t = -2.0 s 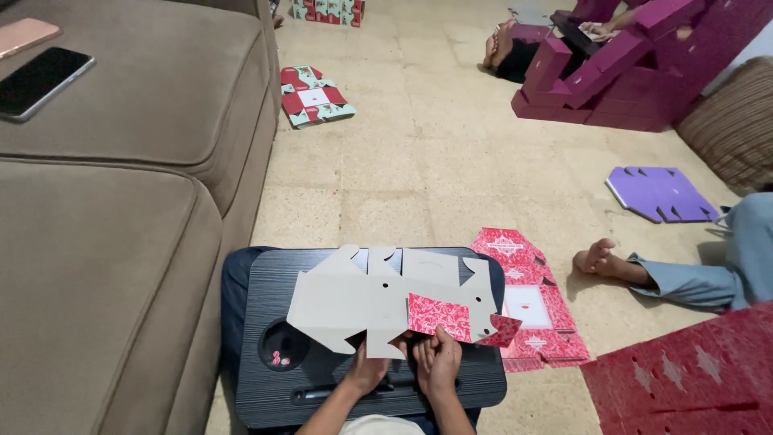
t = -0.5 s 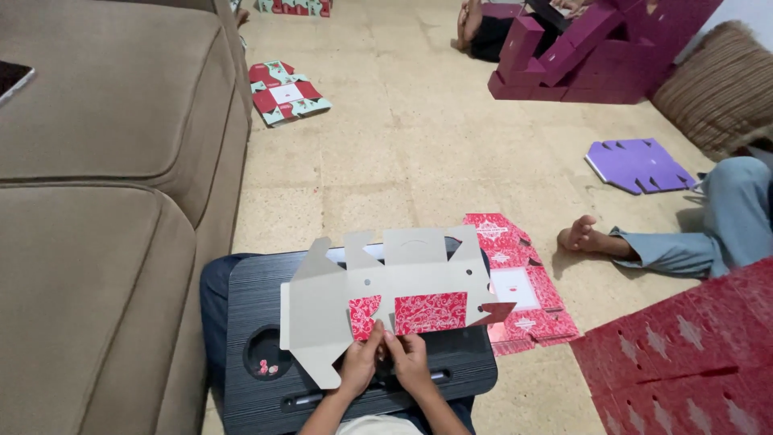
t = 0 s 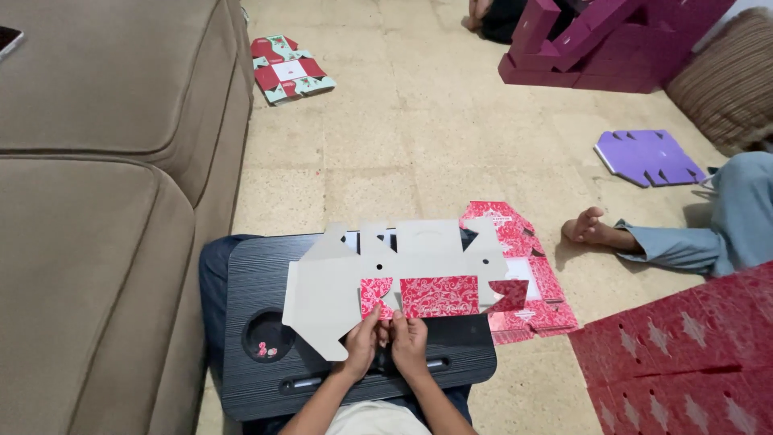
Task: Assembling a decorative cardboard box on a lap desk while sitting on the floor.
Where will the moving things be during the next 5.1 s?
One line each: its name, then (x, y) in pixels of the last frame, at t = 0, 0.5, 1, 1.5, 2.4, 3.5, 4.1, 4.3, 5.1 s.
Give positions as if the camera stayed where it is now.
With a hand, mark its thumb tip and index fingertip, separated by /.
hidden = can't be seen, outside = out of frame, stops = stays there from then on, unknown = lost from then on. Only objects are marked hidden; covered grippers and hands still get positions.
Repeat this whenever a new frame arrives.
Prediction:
pink patterned cardboard box blank: (399, 279) (396, 282) (398, 278) (404, 280) (409, 270) (415, 277) (434, 279) (428, 279) (421, 275)
left hand: (377, 308)/(385, 325) (381, 308)/(385, 331) (374, 301)/(383, 330) (402, 320)/(398, 329) (378, 313)/(385, 331) stops
right hand: (398, 311)/(386, 329) (392, 310)/(384, 335) (400, 308)/(396, 332) (401, 303)/(396, 323) (409, 307)/(397, 317) (386, 313)/(391, 337) (399, 306)/(397, 328) (396, 307)/(395, 331) (389, 308)/(392, 335)

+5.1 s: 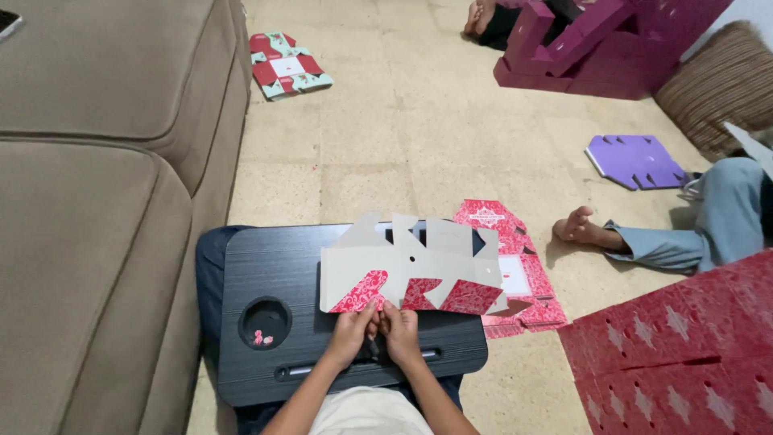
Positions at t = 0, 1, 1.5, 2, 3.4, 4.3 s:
pink patterned cardboard box blank: (418, 269) (426, 275) (427, 265) (380, 274) (393, 284) (414, 277)
left hand: (372, 303)/(377, 323) (345, 298)/(365, 321) (357, 301)/(378, 318) (372, 316)/(373, 304) (315, 296)/(349, 279) (334, 282)/(358, 290)
right hand: (386, 301)/(388, 328) (388, 305)/(391, 330) (409, 300)/(404, 312) (427, 304)/(411, 294) (335, 377)/(332, 378) (357, 303)/(348, 301)

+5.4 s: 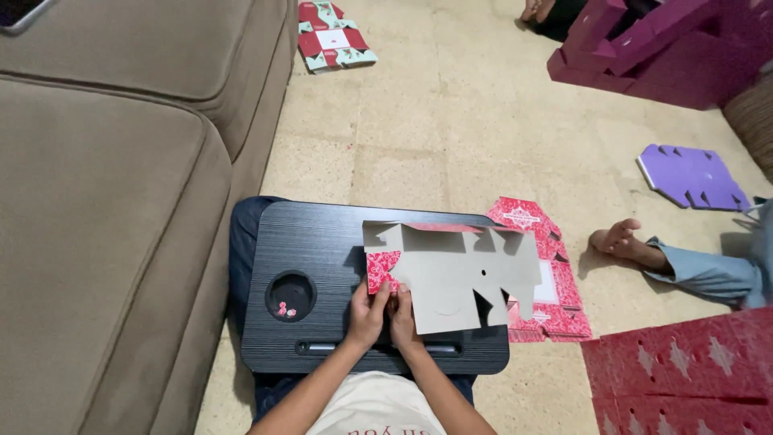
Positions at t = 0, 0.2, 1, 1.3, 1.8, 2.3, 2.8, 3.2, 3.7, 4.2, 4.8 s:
pink patterned cardboard box blank: (454, 268) (450, 269) (450, 279) (452, 288) (439, 278) (434, 263) (403, 256) (403, 260) (411, 262) (426, 272) (423, 277)
left hand: (390, 278)/(391, 287) (383, 282)/(386, 288) (368, 275)/(375, 295) (371, 275)/(371, 301) (361, 271)/(361, 289) (349, 270)/(355, 284) (323, 272)/(327, 282) (317, 263)/(331, 257) (356, 277)/(361, 277) (367, 283)/(375, 284) (355, 283)/(366, 277)
right hand: (397, 272)/(390, 292) (396, 274)/(388, 294) (384, 282)/(380, 298) (385, 286)/(387, 312) (378, 289)/(380, 310) (386, 297)/(385, 305) (378, 308)/(383, 290) (380, 310)/(378, 297) (380, 293)/(378, 304) (384, 294)/(380, 302) (372, 302)/(371, 294)

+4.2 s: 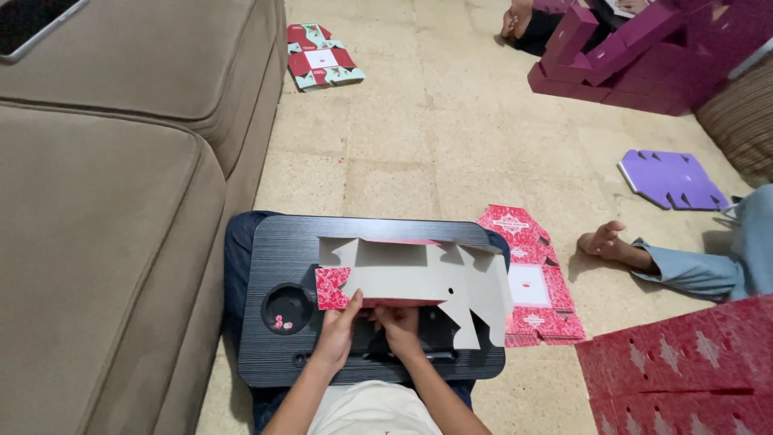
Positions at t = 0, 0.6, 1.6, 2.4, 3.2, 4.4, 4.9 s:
pink patterned cardboard box blank: (418, 280) (416, 286) (416, 281) (410, 282) (394, 278) (367, 270) (369, 268)
left hand: (360, 293)/(368, 293) (349, 295)/(359, 288) (360, 299)/(359, 321) (368, 295)/(358, 325) (359, 289)/(366, 315) (350, 289)/(359, 304) (354, 290)/(360, 307)
right hand: (377, 304)/(374, 313) (366, 313)/(364, 305) (375, 302)/(370, 319) (383, 299)/(381, 329) (390, 292)/(377, 314) (380, 295)/(372, 301) (382, 294)/(388, 314)

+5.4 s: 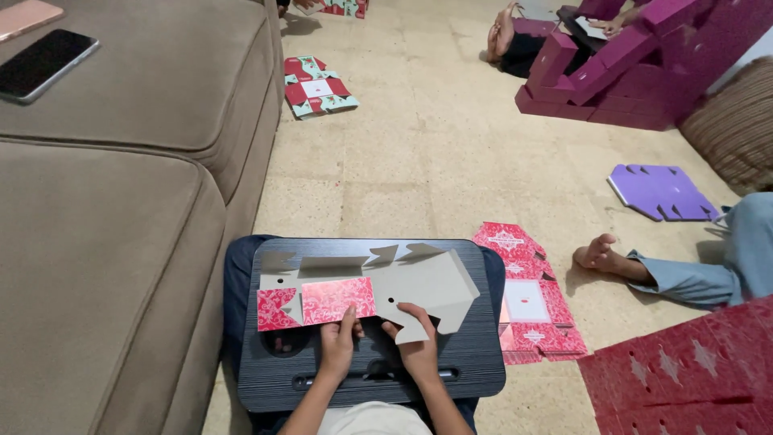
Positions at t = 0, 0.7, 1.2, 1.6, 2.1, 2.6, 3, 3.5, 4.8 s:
pink patterned cardboard box blank: (368, 290) (379, 285) (377, 279) (382, 283) (392, 293) (393, 290) (386, 287) (380, 293) (376, 289)
left hand: (352, 309)/(359, 326) (389, 308)/(390, 323) (381, 304)/(385, 318) (391, 312)/(395, 327) (395, 314)/(393, 338) (403, 313)/(403, 342) (387, 308)/(382, 339) (394, 315)/(391, 342) (407, 320)/(404, 339)
right hand: (386, 323)/(398, 307) (407, 320)/(409, 305) (403, 322)/(393, 331) (420, 318)/(406, 339) (418, 322)/(407, 340) (413, 321)/(405, 343) (403, 318)/(396, 344) (427, 329)/(418, 333) (431, 322)/(418, 343)

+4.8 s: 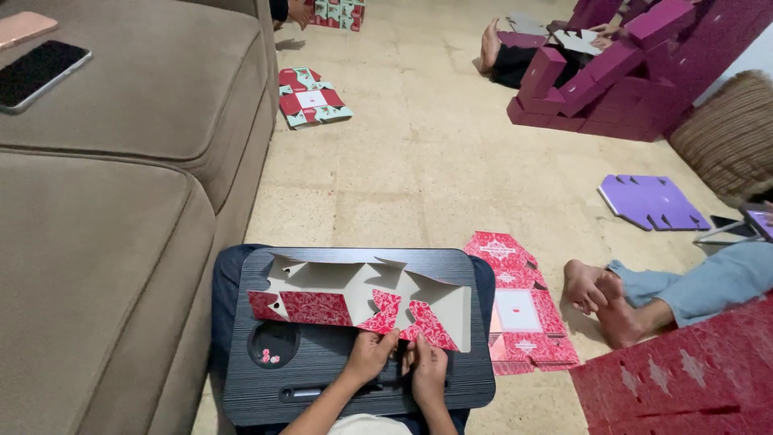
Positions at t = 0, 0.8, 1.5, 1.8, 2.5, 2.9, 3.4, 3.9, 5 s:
pink patterned cardboard box blank: (365, 300) (365, 292) (356, 289) (351, 286) (353, 289) (355, 278) (413, 280) (404, 280) (406, 281)
left hand: (396, 331)/(393, 350) (400, 326)/(397, 350) (392, 321)/(394, 342) (387, 319)/(391, 340) (380, 318)/(395, 338) (359, 305)/(382, 297) (405, 343)/(401, 323) (388, 318)/(389, 317) (386, 313)/(389, 332)
right hand: (420, 333)/(407, 354) (422, 333)/(410, 350) (428, 334)/(407, 350) (433, 335)/(417, 355) (453, 346)/(417, 359) (406, 356)/(404, 377) (402, 346)/(397, 372) (391, 339)/(391, 350) (406, 329)/(394, 349)

